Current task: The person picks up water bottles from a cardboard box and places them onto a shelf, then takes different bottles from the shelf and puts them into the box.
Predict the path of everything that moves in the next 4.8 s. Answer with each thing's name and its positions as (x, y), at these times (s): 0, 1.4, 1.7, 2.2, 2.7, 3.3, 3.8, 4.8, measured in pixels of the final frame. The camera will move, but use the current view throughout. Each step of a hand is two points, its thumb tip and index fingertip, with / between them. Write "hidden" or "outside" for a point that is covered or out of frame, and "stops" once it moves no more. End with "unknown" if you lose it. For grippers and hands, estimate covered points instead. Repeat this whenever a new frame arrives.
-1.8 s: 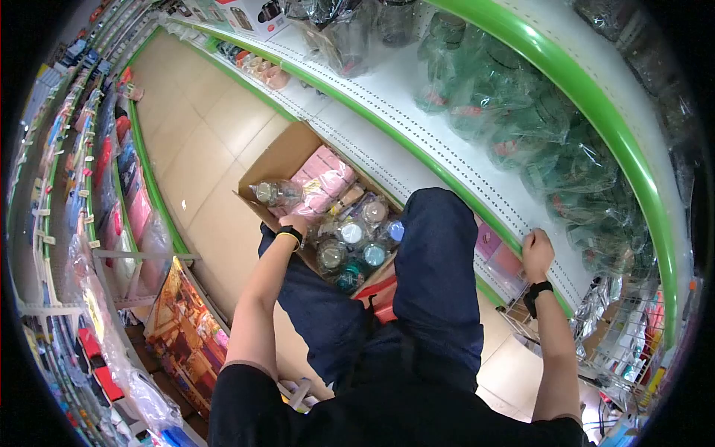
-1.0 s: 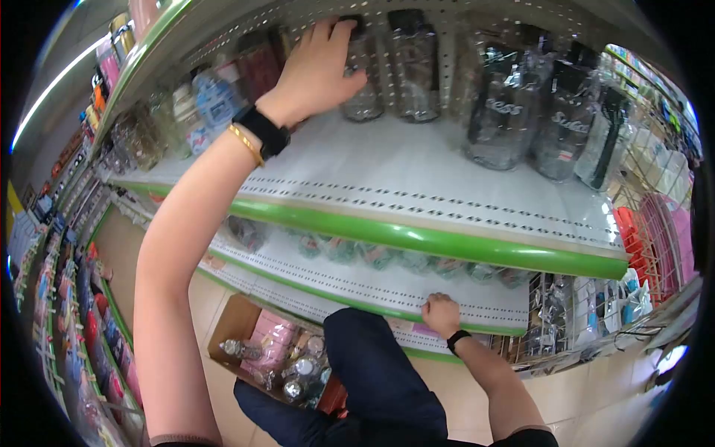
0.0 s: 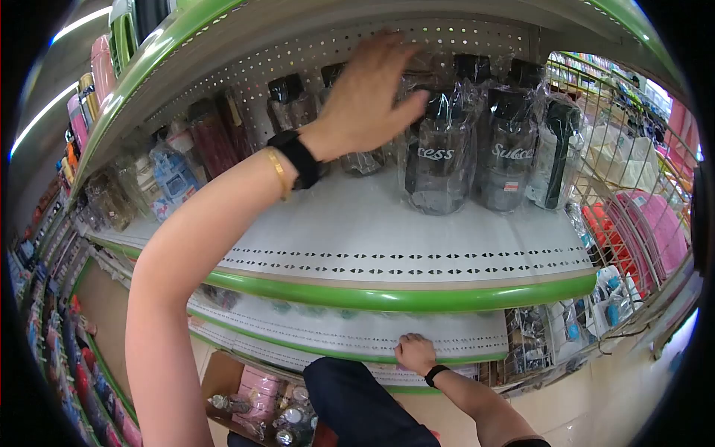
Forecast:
gray Success bottle with black lid in plastic wrap: (436, 152) (199, 403) (246, 389) (275, 392) (271, 404) stops
gray Success bottle with black lid and price sticker: (507, 150) (507, 150) (507, 150) (507, 150) (507, 150) (507, 150) (513, 155) (294, 263)
left hand: (422, 99)/(415, 47) (187, 399)/(176, 375) (239, 390)/(224, 378) (280, 402)/(262, 392) (251, 374)/(234, 352) (415, 221)/(398, 143) (535, 130)/(514, 88) (199, 320)/(173, 241)

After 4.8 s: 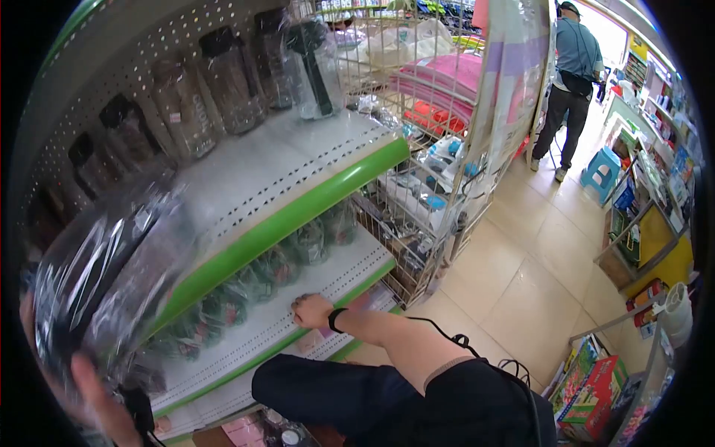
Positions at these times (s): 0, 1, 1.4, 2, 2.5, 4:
gray Success bottle with black lid and price sticker: (112, 274) hidden hidden (224, 446) (244, 438) (260, 431)

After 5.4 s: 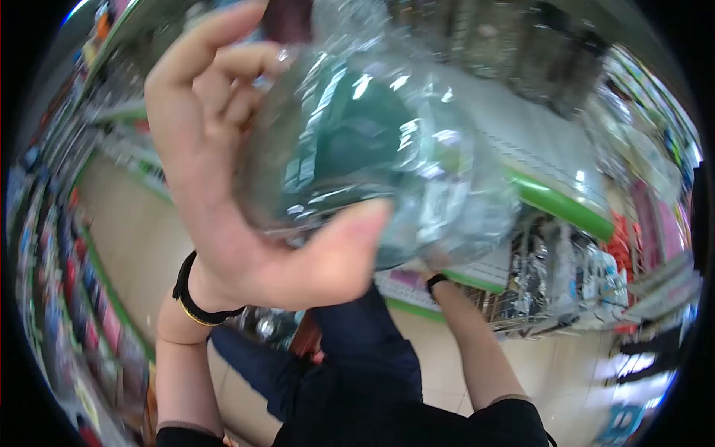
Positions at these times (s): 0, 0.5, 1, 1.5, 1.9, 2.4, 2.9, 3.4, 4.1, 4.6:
clear bottle with dark green lid and strap: (374, 156) (236, 278) (282, 304) (290, 304) (293, 304) (236, 246) (516, 13) (608, 116) (597, 115) (597, 115)
left hand: (360, 220)/(234, 22) (231, 285)/(209, 270) (286, 312)/(272, 291) (293, 325)/(282, 284) (291, 317)/(291, 293) (219, 267)/(212, 210) unknown
right hand: (397, 259)/(399, 246) (412, 242)/(417, 243) stops

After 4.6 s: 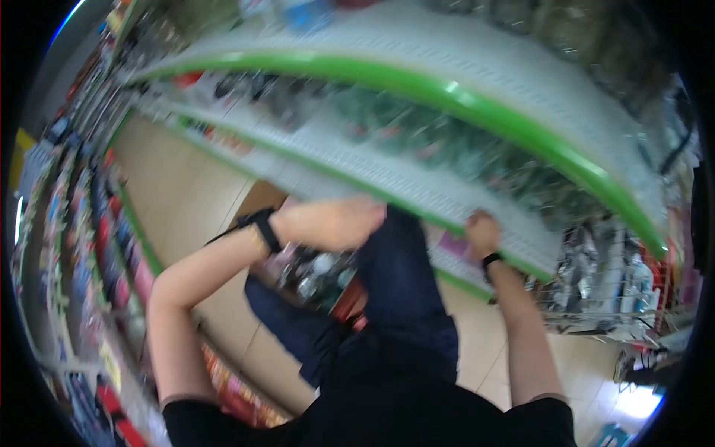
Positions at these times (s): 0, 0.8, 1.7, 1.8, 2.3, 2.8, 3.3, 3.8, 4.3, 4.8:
gray Success bottle with black lid and price sticker: hidden (306, 230) (301, 93) (495, 25) (646, 91) (644, 95) hidden hidden hidden hidden
clear olive bottle with strap in plastic wrap: (260, 241) (260, 241) (260, 241) (260, 241) (260, 241) (260, 241) (260, 241) (260, 241) (266, 243) (246, 205)
left hand: (354, 238)/(365, 228) (307, 240)/(289, 232) (145, 39)/outside unknown

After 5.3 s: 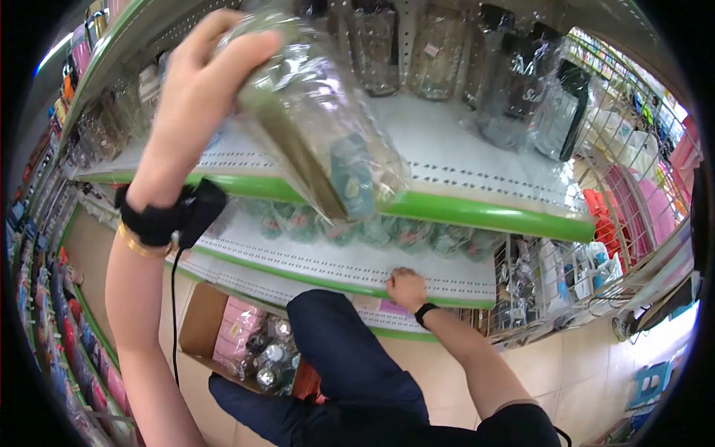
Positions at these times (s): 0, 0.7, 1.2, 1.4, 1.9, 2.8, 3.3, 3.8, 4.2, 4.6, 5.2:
gray Success bottle with black lid in plastic wrap: (258, 342) (258, 342) (258, 342) (258, 342) (258, 342) (259, 335) (250, 327) (160, 268) (274, 78) (371, 55) (375, 61)
clear olive bottle with strap in plastic wrap: (313, 121) (447, 77) (442, 73) stops
left hand: (266, 40)/(266, 30) (476, 44)/(446, 18) (479, 48)/outside (441, 74)/outside (207, 322)/(197, 304) (263, 347)/(237, 330) (250, 332)/(231, 328) (130, 281)/(116, 255) (242, 60)/(214, 22) (383, 11)/outside (397, 15)/outside

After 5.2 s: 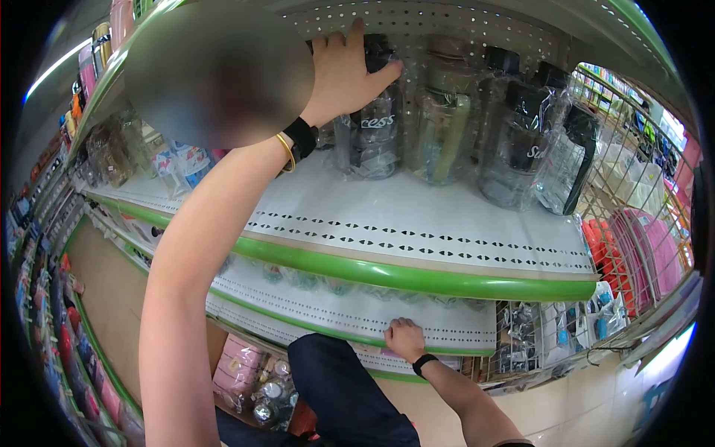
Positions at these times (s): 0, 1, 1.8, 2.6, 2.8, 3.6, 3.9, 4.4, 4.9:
clear COOL bottle in plastic wrap: (235, 400) (235, 400) (238, 398) (241, 390) (228, 374) (166, 169) (263, 132) (302, 116) (279, 120)
left hand: (394, 68)/(355, 26) (227, 375)/(225, 360) (244, 404)/(229, 387) (239, 390)/(226, 389) (217, 368)/(202, 358) (94, 103)/(105, 79) (232, 61)/(224, 45) (298, 53)/(287, 41) (244, 162)/(198, 104)

